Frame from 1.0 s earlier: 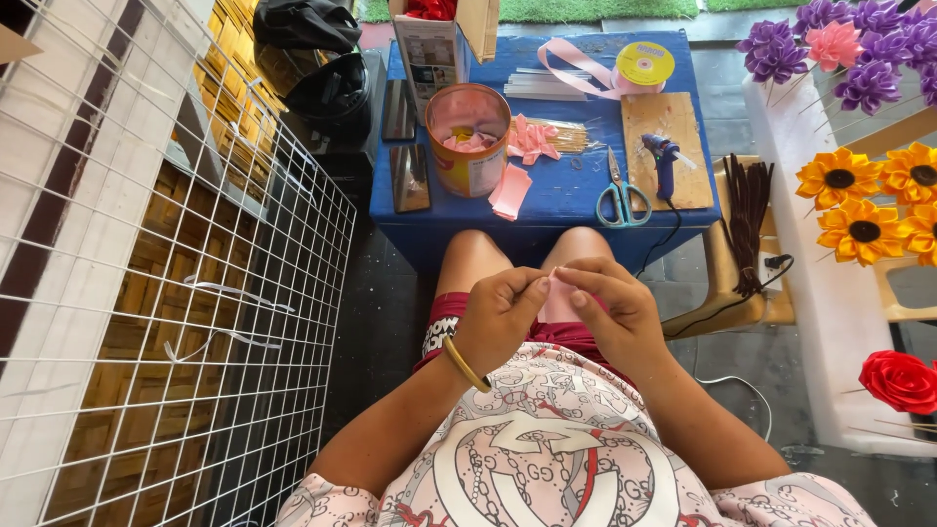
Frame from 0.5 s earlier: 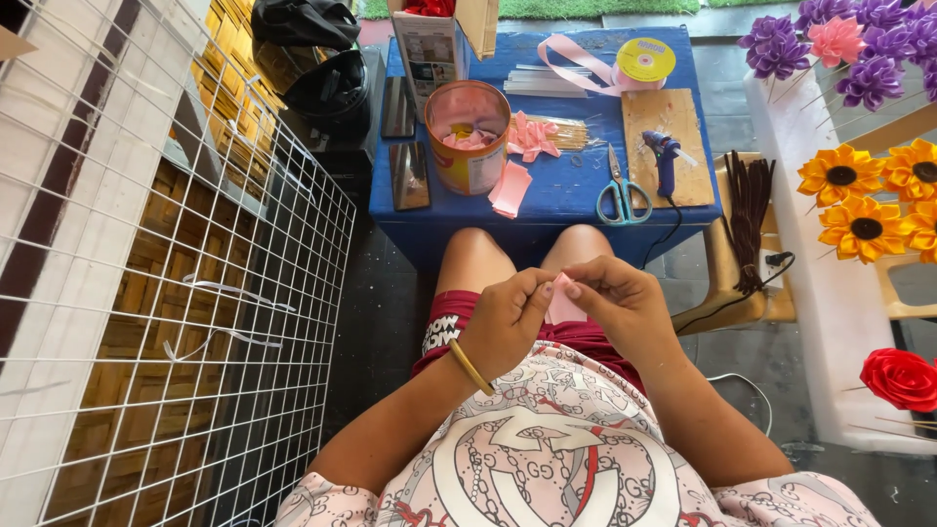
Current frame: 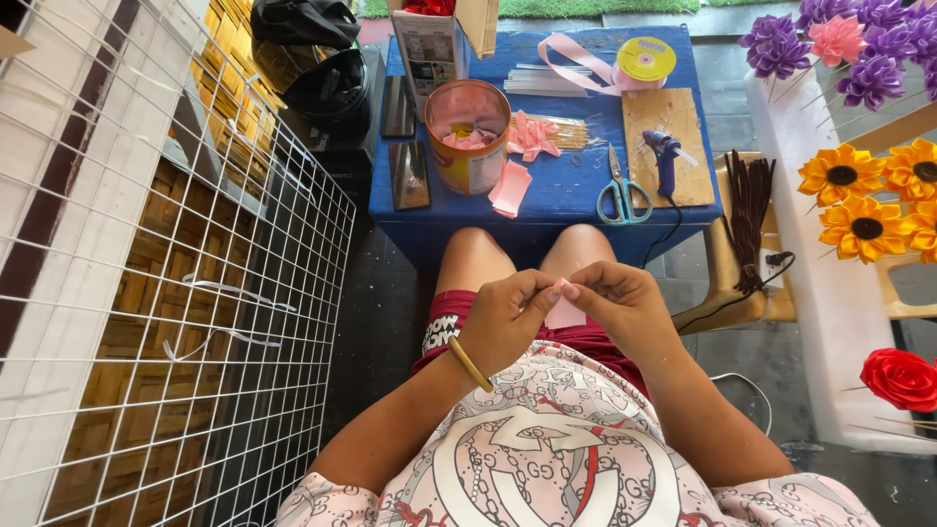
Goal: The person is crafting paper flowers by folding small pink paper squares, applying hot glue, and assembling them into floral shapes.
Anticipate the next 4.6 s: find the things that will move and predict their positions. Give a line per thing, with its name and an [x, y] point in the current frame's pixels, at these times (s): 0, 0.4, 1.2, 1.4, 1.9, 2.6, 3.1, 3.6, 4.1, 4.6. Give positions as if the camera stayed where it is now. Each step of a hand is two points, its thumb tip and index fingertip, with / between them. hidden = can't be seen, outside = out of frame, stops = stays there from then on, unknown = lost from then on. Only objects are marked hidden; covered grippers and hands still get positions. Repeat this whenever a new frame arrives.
small pink ribbon square: [564, 306] [564, 309] [562, 321] [561, 325] [553, 321] [562, 290] [563, 309] [525, 292] [513, 290] [515, 278]
blue hot glue gun: [665, 152] [665, 152] [665, 152] [665, 152] [665, 152] [665, 152] [665, 152] [665, 152] [660, 161] [673, 210]
left hand: [554, 288]/[561, 294] [553, 289]/[558, 300] [550, 290]/[557, 293] [551, 293]/[555, 299] [544, 288]/[547, 295] [544, 297]/[540, 307] [552, 323]/[560, 315] [518, 307]/[519, 301] [507, 304]/[505, 299] [508, 294]/[507, 286]
right hand: [566, 290]/[563, 288] [564, 293]/[567, 298] [560, 304]/[562, 312] [560, 306]/[562, 316] [560, 304]/[557, 306] [561, 308]/[580, 318] [571, 324]/[597, 334] [658, 205]/[656, 230] [644, 176]/[663, 180] [665, 239]/[669, 207]

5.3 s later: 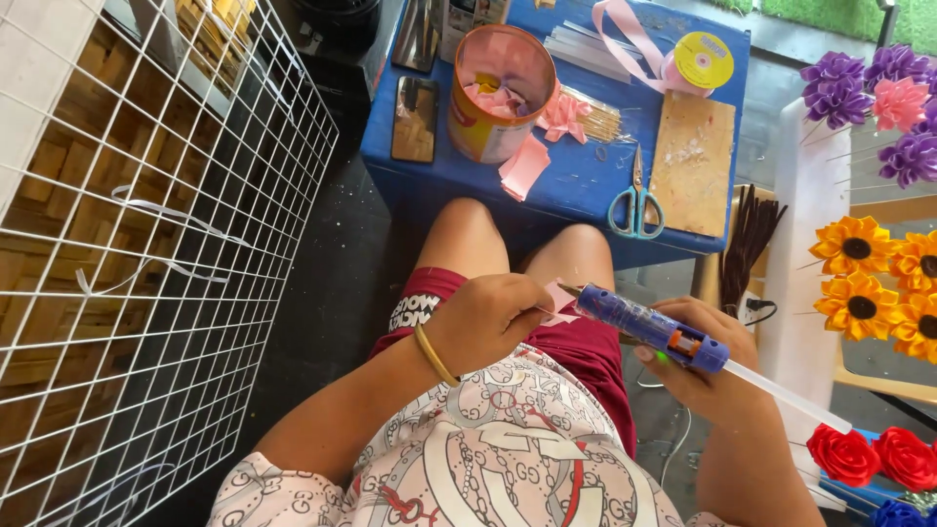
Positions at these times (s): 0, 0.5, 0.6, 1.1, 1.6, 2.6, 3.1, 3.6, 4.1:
small pink ribbon square: [558, 303] [557, 299] [557, 299] [559, 298] [556, 296] [548, 295] [556, 300] [539, 281] [531, 262]
blue hot glue gun: [654, 329] [662, 337] [663, 338] [659, 333] [658, 334] [669, 343] [655, 322] [735, 221] [699, 170]
left hand: [541, 316]/[544, 310] [542, 313]/[542, 307] [544, 313]/[544, 308] [545, 314]/[545, 307] [541, 312]/[544, 306] [538, 315]/[537, 304] [538, 314]/[546, 306] [535, 295]/[531, 285] [531, 270]/[517, 238]
right hand: [642, 358]/[650, 323] [644, 367]/[660, 333] [643, 366]/[658, 332] [641, 361]/[657, 331] [642, 363]/[659, 333] [643, 369]/[660, 339] [639, 346]/[649, 328] [726, 229]/[718, 229] [672, 183]/[689, 192]

